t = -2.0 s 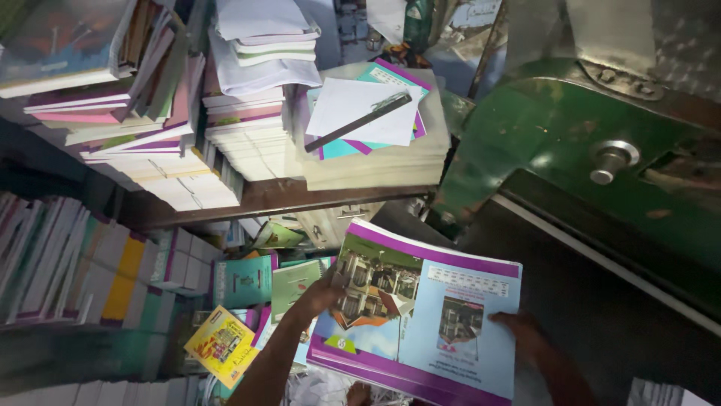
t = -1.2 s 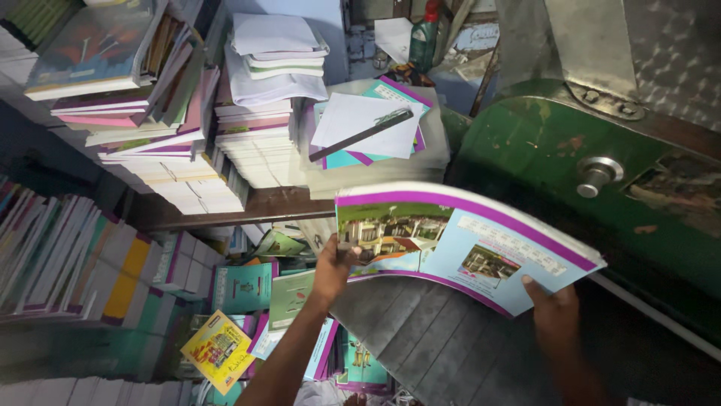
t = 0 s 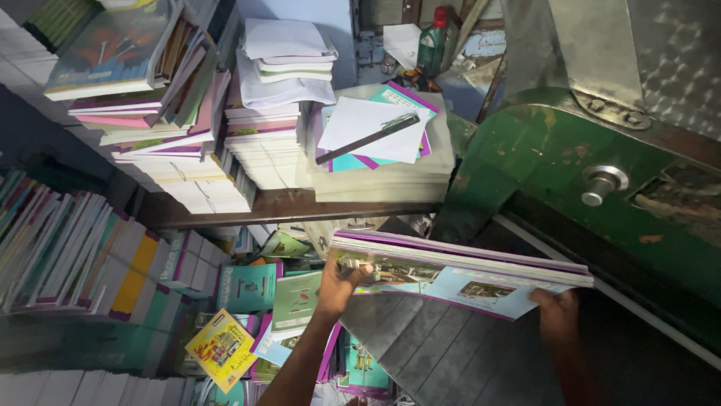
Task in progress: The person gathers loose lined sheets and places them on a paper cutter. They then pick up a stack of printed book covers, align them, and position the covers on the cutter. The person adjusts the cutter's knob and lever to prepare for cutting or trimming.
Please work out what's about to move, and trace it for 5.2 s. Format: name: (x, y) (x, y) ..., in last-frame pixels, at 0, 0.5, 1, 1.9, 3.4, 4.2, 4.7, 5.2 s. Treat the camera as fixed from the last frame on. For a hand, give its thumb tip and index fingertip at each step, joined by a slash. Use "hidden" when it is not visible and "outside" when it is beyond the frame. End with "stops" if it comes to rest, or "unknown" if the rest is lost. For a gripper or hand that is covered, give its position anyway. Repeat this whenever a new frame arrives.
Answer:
stack of blue and purple printed book covers: (451, 273) (448, 268) (446, 270) (447, 272) (446, 265) (446, 265) (444, 263) (450, 254)
left hand: (370, 269)/(356, 244) (370, 265)/(360, 243) (371, 267)/(356, 245) (368, 276)/(356, 260) (371, 267)/(364, 252) (373, 269)/(366, 254) (372, 267)/(363, 251) (349, 274)/(328, 267)
right hand: (533, 293)/(537, 283) (517, 286)/(524, 275) (514, 292)/(521, 278) (510, 300)/(519, 292) (544, 261)/(554, 263) (437, 266)/(446, 241) (420, 265)/(427, 247) (428, 249)/(438, 230)

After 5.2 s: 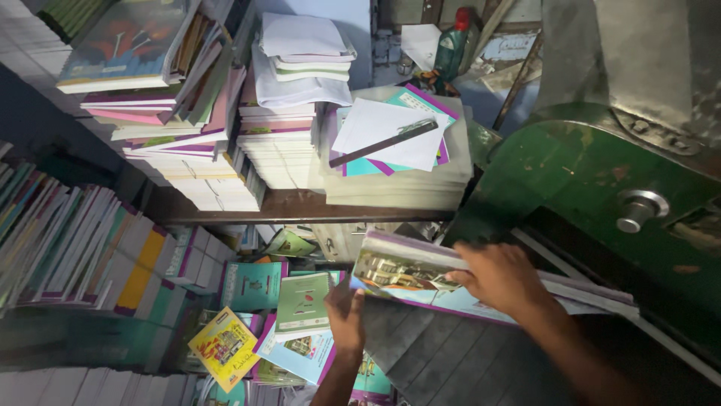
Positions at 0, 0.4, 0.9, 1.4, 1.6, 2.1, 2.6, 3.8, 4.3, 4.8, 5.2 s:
stack of blue and purple printed book covers: (471, 282) (461, 261) (492, 257) (495, 261) (499, 264) (498, 267) (503, 268) (509, 269) (507, 270) (500, 271) (497, 272)
left hand: (360, 291)/(337, 281) (406, 272)/(398, 254) (429, 258)/(412, 235) (430, 257)/(413, 237) (431, 262)/(409, 239) (439, 265)/(412, 228) (429, 204)/(407, 183) (433, 210)/(425, 197) (427, 245)/(416, 213) (438, 271)/(424, 242) (436, 269)/(420, 242)
right hand: (447, 276)/(459, 255) (498, 265)/(508, 248) (551, 281)/(553, 265) (528, 291)/(543, 274) (527, 290)/(541, 270) (545, 292)/(556, 281) (545, 295)/(553, 279) (617, 249)/(630, 225) (588, 283)/(595, 266) (561, 297)/(559, 283) (553, 297)/(555, 282)

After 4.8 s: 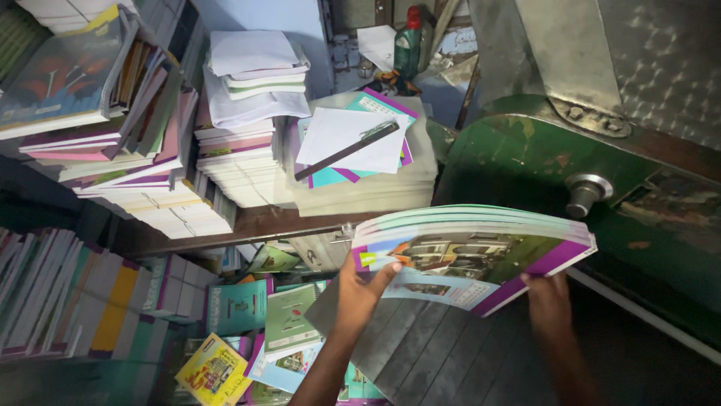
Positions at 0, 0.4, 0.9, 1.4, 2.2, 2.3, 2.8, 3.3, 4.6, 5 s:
left hand: (399, 268)/(384, 240) (396, 265)/(380, 241) (399, 271)/(378, 244) (396, 266)/(380, 248) (394, 268)/(377, 247) (394, 268)/(377, 247) (395, 272)/(377, 252) stops
right hand: (526, 276)/(524, 263) (518, 277)/(520, 262) (499, 288)/(505, 274) (504, 281)/(510, 266) (495, 285)/(500, 272) (494, 284)/(499, 272) (491, 287)/(496, 278) stops

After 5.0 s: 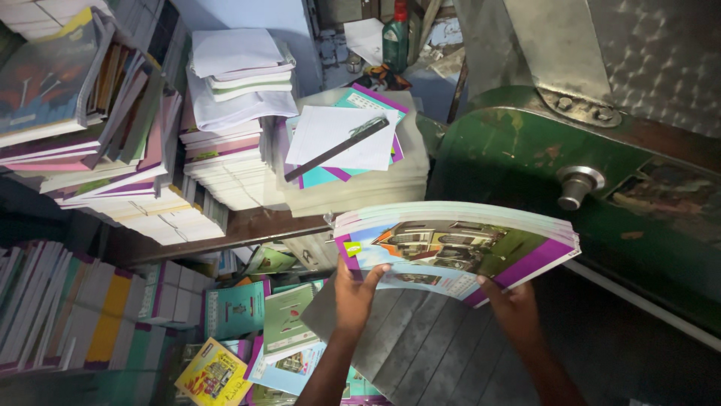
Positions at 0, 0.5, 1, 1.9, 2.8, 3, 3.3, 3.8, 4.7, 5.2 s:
stack of blue and purple printed book covers: (447, 253) (447, 253) (447, 255) (433, 260) (401, 305) (404, 306) (403, 303) (403, 306) (408, 310) (408, 312)
left hand: (386, 266)/(368, 248) (388, 265)/(368, 248) (386, 268)/(367, 250) (371, 262)/(354, 245) (374, 277)/(361, 260) (379, 278)/(366, 258) (380, 277)/(371, 259) (379, 280)/(370, 266) (383, 265)/(360, 263) (366, 272)/(362, 269)
right hand: (482, 282)/(484, 269) (481, 283)/(484, 275) (480, 285)/(482, 276) (472, 311)/(479, 298) (438, 326)/(443, 317) (440, 329)/(442, 326) (440, 324)/(440, 318) (439, 326)/(450, 337) (442, 323)/(453, 343) (446, 324)/(455, 340)

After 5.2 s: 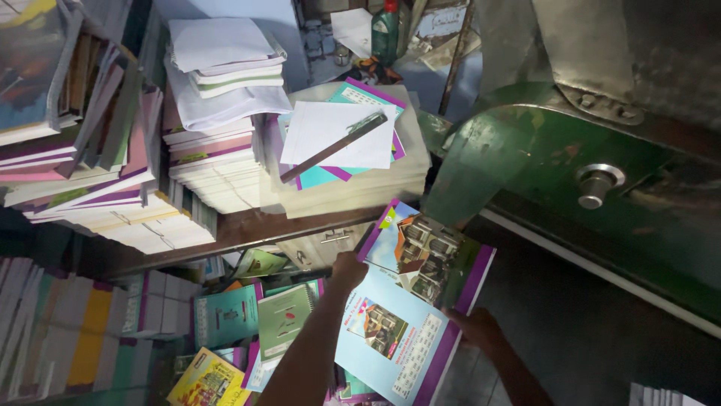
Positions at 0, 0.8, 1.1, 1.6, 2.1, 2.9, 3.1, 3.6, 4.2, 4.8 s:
left hand: (363, 265)/(359, 262) (366, 277)/(360, 252) (334, 297)/(329, 285) (315, 338)/(314, 328) (317, 335)/(317, 324) (318, 336)/(314, 337) (319, 335)/(307, 332) (316, 332)/(317, 322) (315, 338)/(309, 324) (320, 355)/(323, 332)
right hand: (447, 312)/(456, 327) (450, 319)/(457, 292) (452, 314)/(452, 291) (454, 312)/(451, 291) (454, 311)/(451, 290) (452, 313)/(454, 288) (452, 311)/(453, 287) (450, 312)/(452, 289) (448, 319)/(451, 290) (447, 321)/(446, 304)

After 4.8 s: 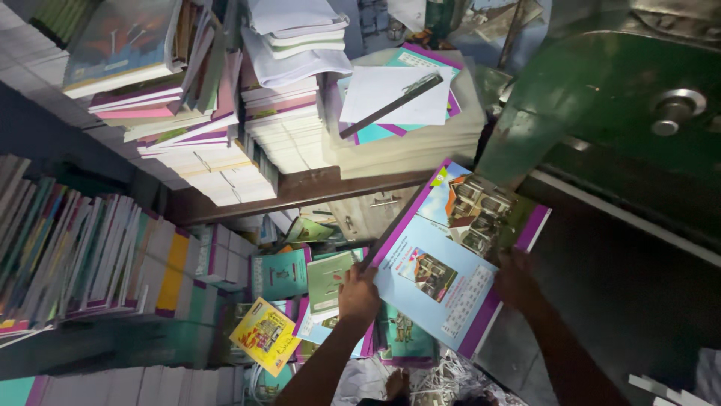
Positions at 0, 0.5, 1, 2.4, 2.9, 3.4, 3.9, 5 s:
left hand: (372, 289)/(375, 269) (374, 280)/(375, 267) (371, 280)/(377, 250) (402, 282)/(411, 246) (401, 274)/(409, 248) (426, 277)/(430, 248) (427, 284)/(435, 255) (428, 291)/(439, 261)
right hand: (495, 275)/(495, 259) (498, 268)/(502, 246) (532, 305)/(543, 288) (538, 336)/(547, 317) (539, 333)/(550, 316) (538, 338)/(551, 318) (540, 340)/(551, 320) (481, 305)/(493, 271)

